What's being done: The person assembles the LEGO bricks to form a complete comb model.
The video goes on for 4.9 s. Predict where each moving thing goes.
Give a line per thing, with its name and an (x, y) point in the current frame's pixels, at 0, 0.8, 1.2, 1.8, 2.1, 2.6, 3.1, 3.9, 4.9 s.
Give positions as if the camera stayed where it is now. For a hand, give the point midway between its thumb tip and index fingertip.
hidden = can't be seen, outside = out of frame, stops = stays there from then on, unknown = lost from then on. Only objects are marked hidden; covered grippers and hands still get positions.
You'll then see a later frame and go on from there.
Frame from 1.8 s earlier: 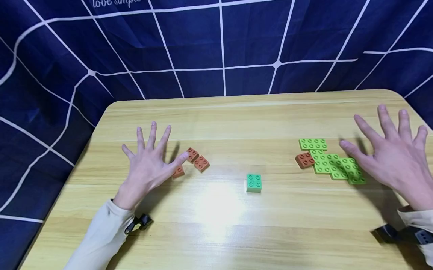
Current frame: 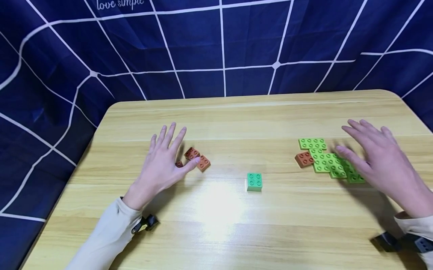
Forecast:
left hand: (197, 144) (215, 157) (224, 161) (235, 167) (241, 170) (252, 177) (256, 180) (258, 182) (258, 184)
right hand: (349, 136) (328, 155) (320, 158) (315, 159) (313, 159) (312, 160) (311, 160) (315, 160) (307, 157)

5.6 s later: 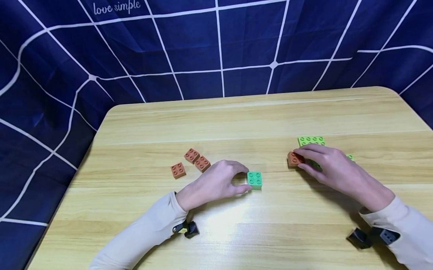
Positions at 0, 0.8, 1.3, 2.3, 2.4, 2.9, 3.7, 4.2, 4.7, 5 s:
brown 2x2 brick: (295, 159) (289, 162) (285, 165) (273, 173) (271, 174) (263, 177) (258, 177) stops
right hand: (302, 158) (296, 161) (292, 164) (280, 174) (278, 175) (269, 179) (265, 178) stops

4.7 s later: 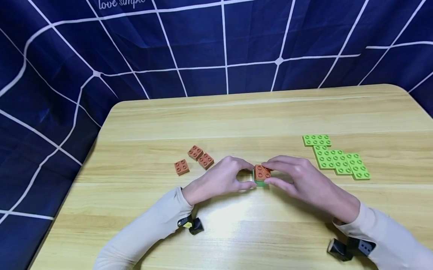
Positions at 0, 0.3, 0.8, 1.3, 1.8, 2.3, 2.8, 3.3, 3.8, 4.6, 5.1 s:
left hand: (262, 180) (263, 180) (267, 175) stops
right hand: (269, 174) (269, 175) (268, 174) (269, 173) (269, 174) (266, 172) (267, 173) (268, 174) (266, 172) (322, 154) (364, 162)

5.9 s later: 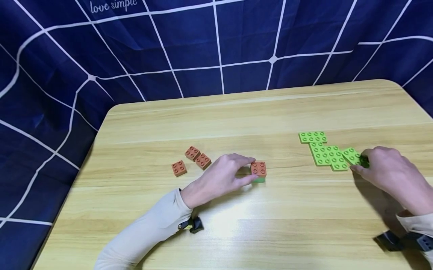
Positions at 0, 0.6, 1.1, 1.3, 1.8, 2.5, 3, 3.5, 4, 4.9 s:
lime green 2x4 plate: (356, 158) (357, 156) (350, 152) (342, 149) (329, 147) (317, 148) (307, 147) (298, 149) (288, 153) (270, 163)
right hand: (370, 169) (374, 166) (366, 160) (358, 152) (345, 147) (332, 148) (320, 148) (311, 150) (299, 153) (281, 164)

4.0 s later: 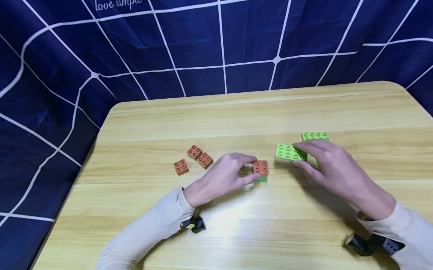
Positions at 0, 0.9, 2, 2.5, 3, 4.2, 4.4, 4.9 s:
lime green 2x4 plate: (292, 153) (275, 163) (270, 165) stops
right hand: (302, 154) (283, 164) (277, 166) (274, 165) (271, 163) stops

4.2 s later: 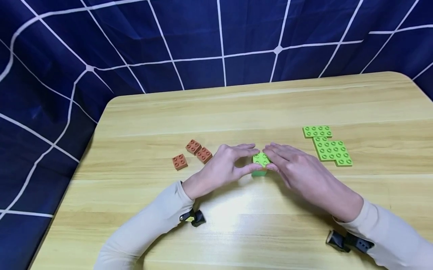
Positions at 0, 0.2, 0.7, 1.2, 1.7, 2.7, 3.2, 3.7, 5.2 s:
brown 2x2 brick: (180, 162) (180, 162) (180, 162) (180, 162) (180, 162) (180, 162) (180, 162) (180, 162) (190, 159)
left hand: (268, 160) (267, 160) (268, 161) (267, 162) (268, 163) (229, 142) (190, 152) (184, 164) (196, 160)

